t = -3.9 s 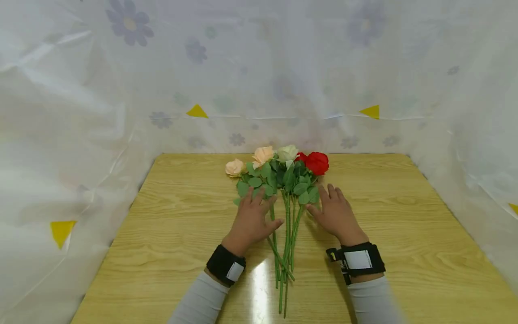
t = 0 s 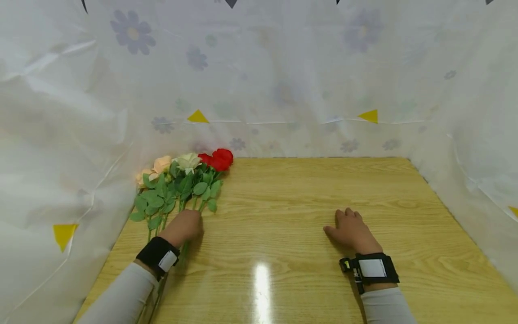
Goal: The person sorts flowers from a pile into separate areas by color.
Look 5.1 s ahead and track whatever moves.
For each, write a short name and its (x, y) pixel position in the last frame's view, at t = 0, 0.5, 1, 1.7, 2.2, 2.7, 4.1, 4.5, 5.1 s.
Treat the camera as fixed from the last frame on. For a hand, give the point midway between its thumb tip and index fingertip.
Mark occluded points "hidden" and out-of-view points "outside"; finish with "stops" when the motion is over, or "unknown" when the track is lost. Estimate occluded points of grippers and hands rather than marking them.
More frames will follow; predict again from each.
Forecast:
red rose: (206, 195) (209, 195) (211, 193) (217, 178) (236, 168) (257, 166) (371, 175) (420, 185) (421, 200)
left hand: (204, 227) (211, 216) (209, 205) (217, 191) (241, 182) (264, 183) (214, 201) (188, 208) (168, 227)
right hand: (334, 220) (334, 220) (334, 219) (333, 220) (300, 199) (266, 206) (380, 209) (435, 218) (447, 229)

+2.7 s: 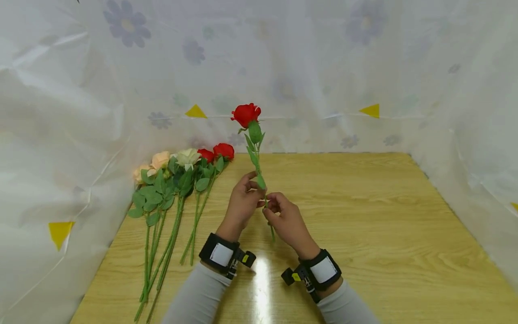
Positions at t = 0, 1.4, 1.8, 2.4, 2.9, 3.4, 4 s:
red rose: (257, 162) (373, 171) (423, 181) (423, 197) stops
peach rose: (162, 197) (162, 197) (162, 197) (162, 197) (159, 198) (155, 197) (160, 187)
left hand: (265, 180) (213, 198) (187, 205) (167, 224) (157, 222) (154, 215) (162, 194)
right hand: (267, 203) (381, 205) (436, 214) (447, 226) (445, 226) (444, 224) (436, 219)

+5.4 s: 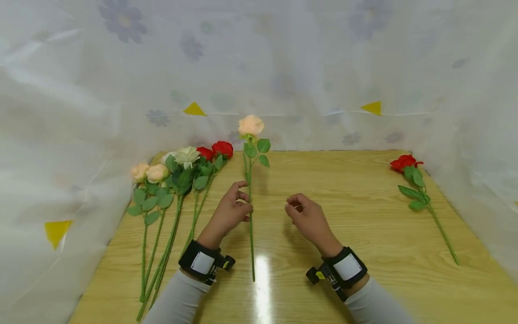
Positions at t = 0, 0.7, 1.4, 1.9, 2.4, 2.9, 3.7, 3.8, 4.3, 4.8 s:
peach rose: (250, 182) (267, 177) (309, 179) (359, 190) (381, 200) stops
cream white rose: (180, 195) (180, 195) (180, 195) (180, 195) (180, 195) (181, 197) (181, 195) (180, 194) (186, 185) (215, 185)
left hand: (254, 194) (270, 191) (226, 192) (194, 200) (178, 208) (182, 212) (177, 208) (177, 207) (185, 197) (218, 194)
right hand: (289, 204) (268, 213) (313, 208) (365, 213) (390, 224) (387, 225) (386, 225) (387, 224) (388, 213) (338, 208)

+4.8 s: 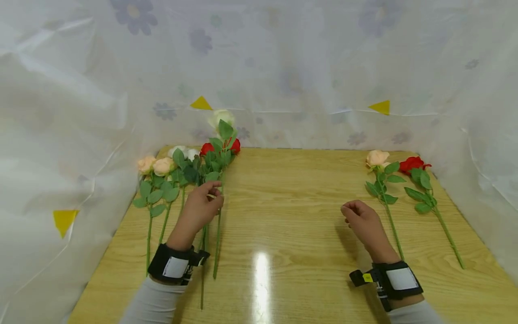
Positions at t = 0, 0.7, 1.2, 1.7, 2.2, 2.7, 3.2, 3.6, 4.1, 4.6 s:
cream white rose: (222, 181) (260, 180) (267, 179) (273, 184) (313, 187) (339, 194) (335, 198) stops
left hand: (224, 190) (265, 195) (272, 194) (276, 194) (247, 191) (212, 198) (213, 205) (199, 203) (148, 214) (147, 221)
right hand: (344, 207) (286, 215) (273, 225) (278, 226) (319, 217) (348, 218) stops

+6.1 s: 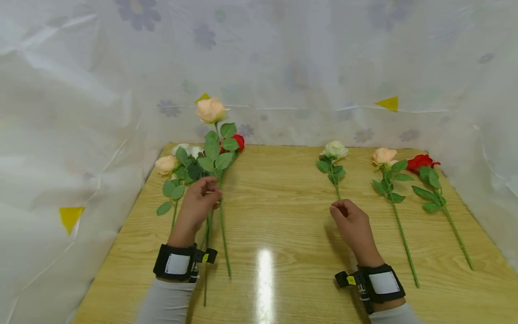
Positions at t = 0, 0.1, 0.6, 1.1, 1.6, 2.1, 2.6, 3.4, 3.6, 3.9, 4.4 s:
peach rose: (219, 177) (231, 177) (259, 181) (269, 180) (294, 177) (362, 171) (395, 196) (395, 201) stops
left hand: (222, 185) (234, 186) (263, 191) (273, 193) (262, 195) (226, 198) (198, 208) (221, 195) (225, 188) (225, 193) (228, 189)
right hand: (332, 206) (323, 205) (275, 224) (276, 226) (300, 219) (365, 204) (405, 224) (403, 229) (403, 226) (387, 216) (357, 211)

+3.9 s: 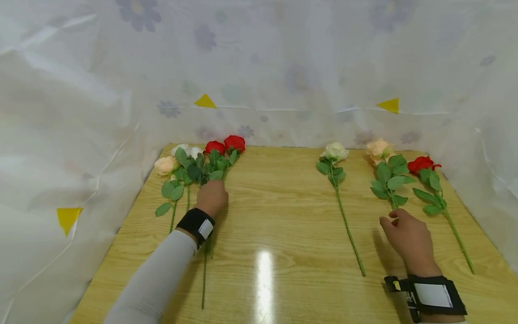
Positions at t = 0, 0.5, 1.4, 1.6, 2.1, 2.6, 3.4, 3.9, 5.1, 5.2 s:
red rose: (222, 180) (230, 180) (262, 158) (266, 157) (273, 160) (278, 163) (328, 168) (421, 188) (428, 199) (428, 199)
left hand: (224, 195) (228, 190) (262, 171) (269, 169) (276, 172) (281, 176) (250, 180) (217, 192) (222, 197) (221, 196)
right hand: (387, 218) (358, 213) (320, 205) (304, 205) (278, 203) (284, 203) (331, 199) (425, 210) (463, 235) (463, 235)

